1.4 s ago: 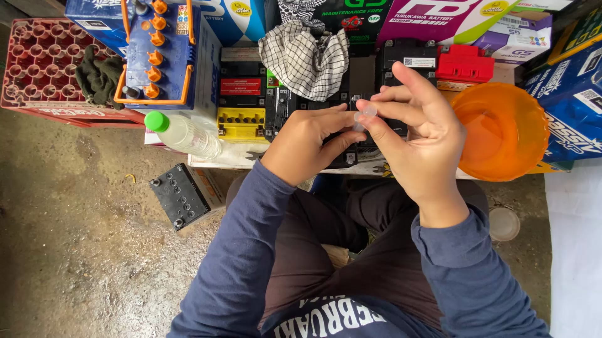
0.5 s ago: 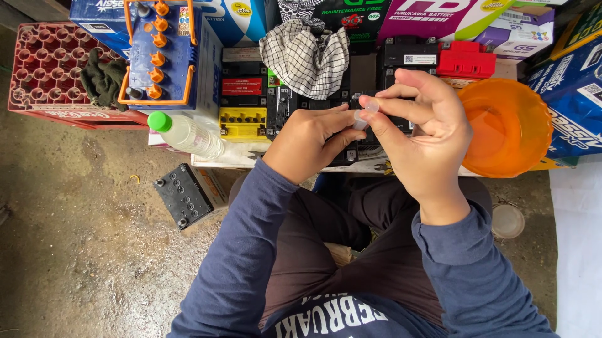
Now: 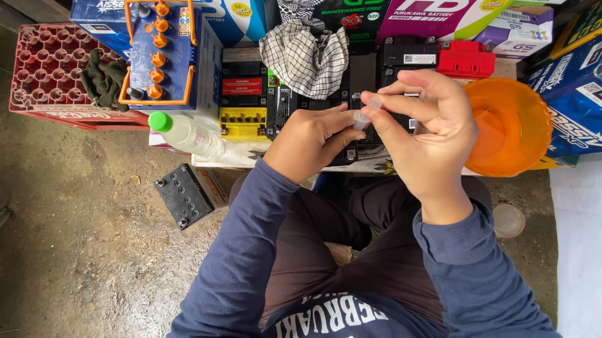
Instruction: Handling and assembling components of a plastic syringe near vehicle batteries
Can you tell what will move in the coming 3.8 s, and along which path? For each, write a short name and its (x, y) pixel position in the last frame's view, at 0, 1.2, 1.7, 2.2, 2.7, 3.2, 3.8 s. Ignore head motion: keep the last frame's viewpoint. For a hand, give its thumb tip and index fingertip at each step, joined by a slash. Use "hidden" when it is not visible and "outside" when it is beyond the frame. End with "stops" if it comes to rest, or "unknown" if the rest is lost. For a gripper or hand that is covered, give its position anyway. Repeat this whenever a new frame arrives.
right hand: (368, 111)/(407, 75) (373, 105)/(424, 70) (378, 101)/(430, 64) (376, 111)/(409, 67) (367, 119)/(370, 97) (365, 117)/(371, 89) (355, 119)/(368, 89)

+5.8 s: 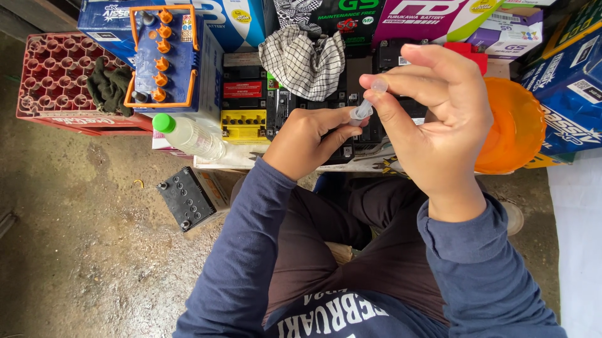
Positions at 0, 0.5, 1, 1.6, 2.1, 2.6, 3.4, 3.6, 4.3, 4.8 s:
clear plastic syringe: (364, 109) (384, 120) (422, 119) (305, 178) (222, 219) (162, 256) (173, 246) (217, 214) (419, 118) (407, 111)
black motorcycle battery with open cells: (339, 150) (339, 150) (339, 150) (339, 150) (339, 150) (339, 150) (339, 150) (339, 150) (339, 150) (315, 141)
left hand: (354, 133)/(362, 114) (364, 142)/(368, 96) (332, 165)/(301, 110) (335, 226)/(333, 204) (330, 209)/(328, 195) (332, 200)/(331, 188) (203, 239)/(196, 217) (257, 228)/(247, 206) (299, 175)/(262, 151) (324, 166)/(281, 104)
right hand: (373, 95)/(419, 53) (394, 115)/(415, 79) (400, 129)/(433, 89) (297, 189)/(374, 141) (229, 225)/(239, 204) (176, 262)/(159, 246) (188, 247)/(180, 230) (229, 218)/(228, 192) (440, 113)/(452, 69) (436, 96)/(411, 65)

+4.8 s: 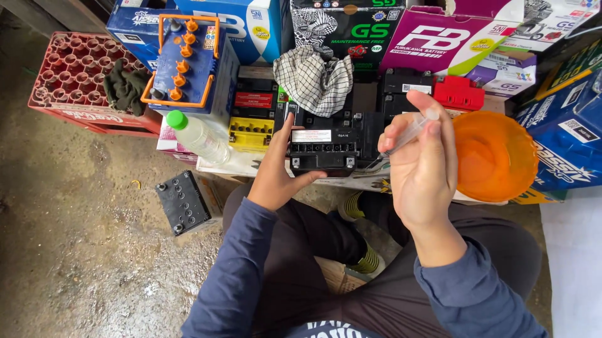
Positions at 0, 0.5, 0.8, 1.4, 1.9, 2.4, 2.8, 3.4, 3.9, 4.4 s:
clear plastic syringe: (406, 134) (394, 129) (370, 124) (357, 124) (353, 131) (358, 136) (356, 139) (357, 143) (360, 143) (359, 135)
left hand: (323, 178)/(291, 115) (313, 190)/(301, 137) (315, 192)/(302, 138) (319, 192)/(308, 136) (319, 137)/(332, 120) (343, 158)/(350, 144) (342, 159)/(349, 144) (342, 160)/(351, 144) (343, 157)/(352, 148) (343, 153)/(354, 141)
right hand: (433, 124)/(413, 95) (414, 118)/(396, 88) (386, 115)/(362, 99) (370, 117)/(350, 106) (361, 128)/(350, 117) (360, 140)/(355, 127) (357, 144)/(351, 131) (357, 150)/(354, 139) (365, 153)/(364, 138) (361, 146)/(375, 82)

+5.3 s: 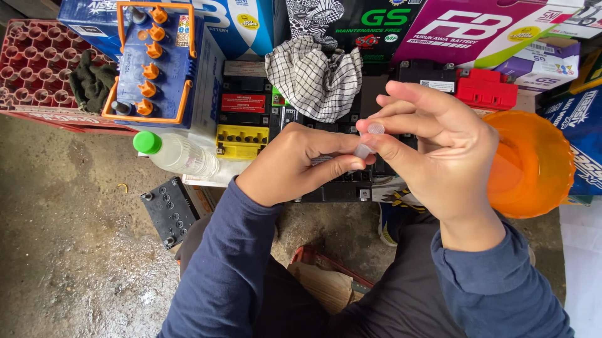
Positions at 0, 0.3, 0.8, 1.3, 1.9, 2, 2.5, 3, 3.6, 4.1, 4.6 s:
clear plastic syringe: (367, 144) (367, 142) (367, 142) (368, 142) (365, 160) (367, 161) (369, 174) (368, 176) (365, 170) (366, 160) (366, 157)
left hand: (357, 166)/(367, 150) (357, 167)/(368, 150) (357, 168)/(368, 152) (357, 169)/(369, 152) (351, 183)/(364, 159) (351, 184)/(364, 158) (351, 189)/(366, 169) (350, 190)/(364, 173) (350, 188)/(360, 172) (353, 182)/(364, 161) (354, 180)/(361, 161)
right hand: (367, 140)/(389, 88) (368, 141)/(394, 89) (369, 139)/(397, 93) (371, 135)/(403, 93) (365, 169)/(383, 123) (366, 173)/(384, 126) (372, 179)/(384, 133) (371, 180)/(379, 156) (370, 178)/(382, 142) (371, 166)/(397, 126) (370, 158)/(402, 115)

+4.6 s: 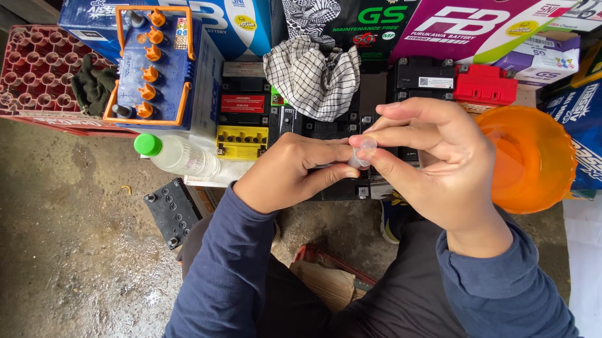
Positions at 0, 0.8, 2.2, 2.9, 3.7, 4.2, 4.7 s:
clear plastic syringe: (362, 154) (363, 150) (368, 149) (368, 147) (384, 147) (375, 135) (374, 125)
left hand: (351, 177)/(357, 159) (351, 176)/(357, 158) (352, 178)/(361, 162) (351, 176)/(362, 159) (326, 148)/(338, 131) (326, 133)/(336, 114) (331, 138)/(340, 119)
right hand: (366, 155)/(396, 111) (371, 147)/(404, 103) (378, 133)/(432, 78) (377, 137)/(420, 84) (378, 159)/(369, 116) (395, 128)/(358, 109) (394, 113)/(369, 117)

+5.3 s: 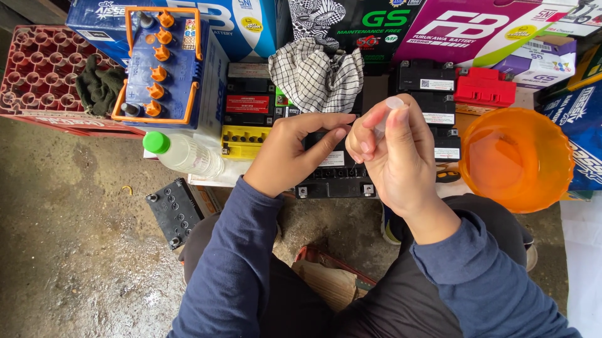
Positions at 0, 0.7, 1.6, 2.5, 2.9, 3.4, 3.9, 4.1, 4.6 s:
clear plastic syringe: (382, 124) (385, 125) (403, 121) (446, 116) (438, 166) (419, 176) (410, 178) (407, 182) (404, 173)
right hand: (403, 111)/(372, 125) (407, 110)/(376, 133) (432, 103)/(390, 138) (516, 100)/(434, 134) (465, 126)/(427, 172) (427, 150)/(403, 162) (413, 159)/(394, 168) (406, 165)/(390, 173) (415, 144)/(386, 165)

